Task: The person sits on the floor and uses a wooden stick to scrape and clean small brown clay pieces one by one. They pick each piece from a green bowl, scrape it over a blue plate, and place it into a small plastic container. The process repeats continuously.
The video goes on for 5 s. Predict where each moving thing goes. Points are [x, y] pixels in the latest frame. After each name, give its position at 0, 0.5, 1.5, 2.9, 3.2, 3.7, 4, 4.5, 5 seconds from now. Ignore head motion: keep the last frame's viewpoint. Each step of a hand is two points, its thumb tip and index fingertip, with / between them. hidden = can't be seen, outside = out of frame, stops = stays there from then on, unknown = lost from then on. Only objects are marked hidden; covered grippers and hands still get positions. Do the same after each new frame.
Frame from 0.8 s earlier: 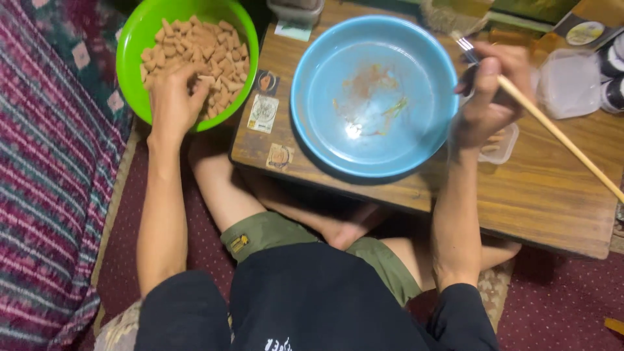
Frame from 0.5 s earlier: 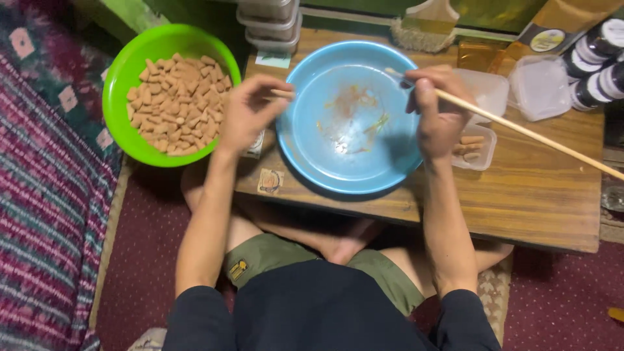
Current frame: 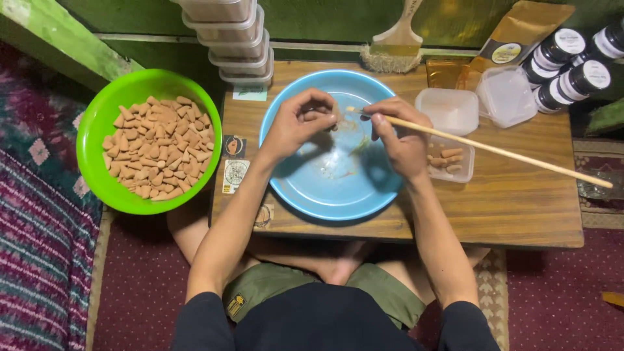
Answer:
long wooden stick with brush tip: [482, 146] [464, 154] [463, 165] [472, 152] [475, 155] [486, 147] [465, 155] [472, 150] [476, 148]
left hand: [335, 116]/[334, 99] [332, 118]/[330, 103] [335, 124]/[338, 112] [330, 124]/[336, 114] [332, 125]/[338, 110] [332, 121]/[338, 109] [334, 125]/[337, 107] [330, 119]/[333, 103] [327, 119]/[331, 104]
right hand: [373, 113]/[366, 107] [352, 119]/[346, 119] [364, 114]/[357, 114] [361, 118]/[355, 118] [365, 115]/[356, 116] [363, 118]/[355, 123] [356, 116]/[349, 118] [352, 121]/[346, 126] [352, 124]/[345, 130]

